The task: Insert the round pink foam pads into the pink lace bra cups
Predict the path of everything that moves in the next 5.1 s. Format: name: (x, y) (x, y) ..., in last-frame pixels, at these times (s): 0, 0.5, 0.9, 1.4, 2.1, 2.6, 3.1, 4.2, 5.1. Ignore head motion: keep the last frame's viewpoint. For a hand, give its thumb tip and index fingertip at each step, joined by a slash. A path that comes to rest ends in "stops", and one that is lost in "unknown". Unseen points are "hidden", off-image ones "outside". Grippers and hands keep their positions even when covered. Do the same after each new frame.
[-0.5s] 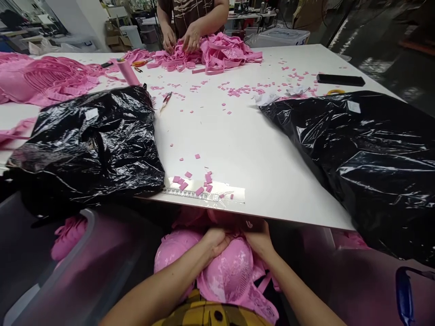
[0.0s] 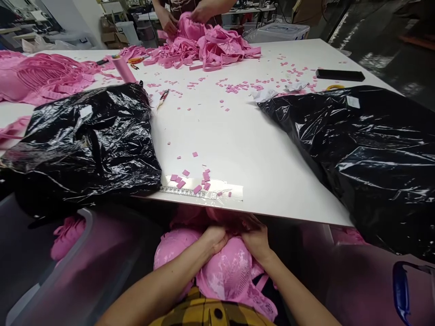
right hand: (239, 219)/(231, 216) (238, 225)/(235, 213) (239, 226)/(241, 215) (239, 230)/(233, 223) (240, 218)/(231, 216) (240, 216)/(235, 218) (240, 220)/(236, 221) (238, 211)/(234, 209) (237, 215)/(238, 216)

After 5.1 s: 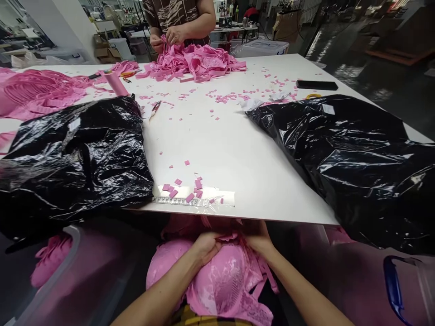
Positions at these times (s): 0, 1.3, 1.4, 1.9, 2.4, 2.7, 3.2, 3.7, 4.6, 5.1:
pink lace bra: (211, 272) (211, 272) (212, 273) (214, 273) (216, 272) (217, 272) (215, 272) (216, 272) (219, 249) (215, 252)
left hand: (231, 233)/(232, 230) (224, 234)/(222, 242) (226, 236)/(224, 238) (234, 232)/(232, 231) (237, 232)/(238, 232) (239, 235)/(241, 237) (238, 234)/(234, 224) (230, 238)/(232, 233) (212, 223)/(211, 232) (204, 237)/(204, 232)

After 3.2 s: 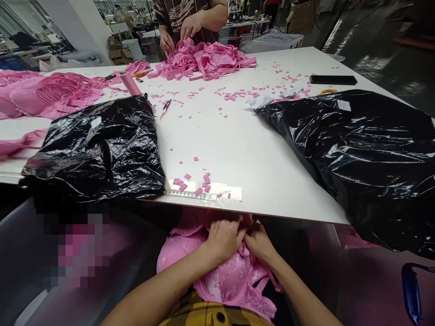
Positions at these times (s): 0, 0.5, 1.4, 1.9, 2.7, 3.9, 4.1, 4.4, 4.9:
pink lace bra: (221, 263) (222, 263) (225, 241) (222, 244) (222, 245) (217, 243) (215, 244) (217, 243) (220, 258)
left hand: (244, 228)/(240, 219) (236, 232)/(238, 228) (218, 217)/(218, 225) (211, 228)/(211, 224) (215, 231)/(214, 234) (206, 224)/(204, 222) (208, 228)/(204, 224) (205, 222)/(202, 221) (195, 256)/(199, 248)
right hand: (241, 230)/(245, 236) (245, 230)/(250, 235) (248, 237)/(251, 245) (242, 249)/(240, 250) (244, 243)/(245, 249) (240, 247)/(235, 249) (235, 248)/(231, 243) (231, 243)/(238, 256) (243, 264)/(248, 271)

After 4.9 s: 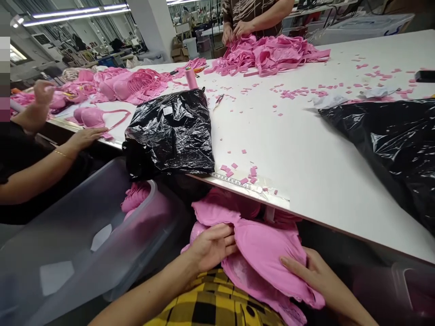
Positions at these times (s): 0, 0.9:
pink lace bra: (255, 243) (265, 228)
left hand: (234, 231)/(236, 227) (224, 219)/(237, 213)
right hand: (279, 256)/(281, 266) (297, 245)/(304, 253)

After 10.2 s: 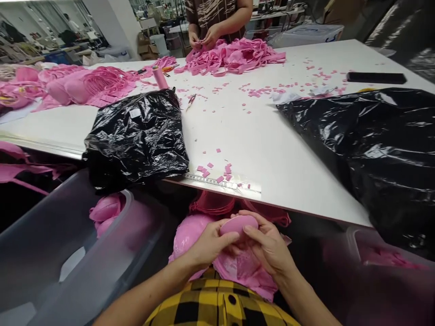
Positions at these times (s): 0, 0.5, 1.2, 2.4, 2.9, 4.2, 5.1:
round pink foam pad: (239, 225) (236, 227) (235, 224) (232, 221) (229, 224) (216, 226) (207, 227)
left hand: (245, 240)/(249, 226) (221, 230)/(228, 211) (234, 224)/(235, 223) (228, 217)/(225, 207) (228, 225)/(229, 214) (215, 221)/(215, 224) (207, 222)/(206, 220)
right hand: (249, 230)/(241, 218) (246, 241)/(241, 228) (234, 239)/(228, 224) (231, 222)/(242, 207) (229, 225)/(228, 224) (221, 231)/(213, 222) (208, 228)/(206, 227)

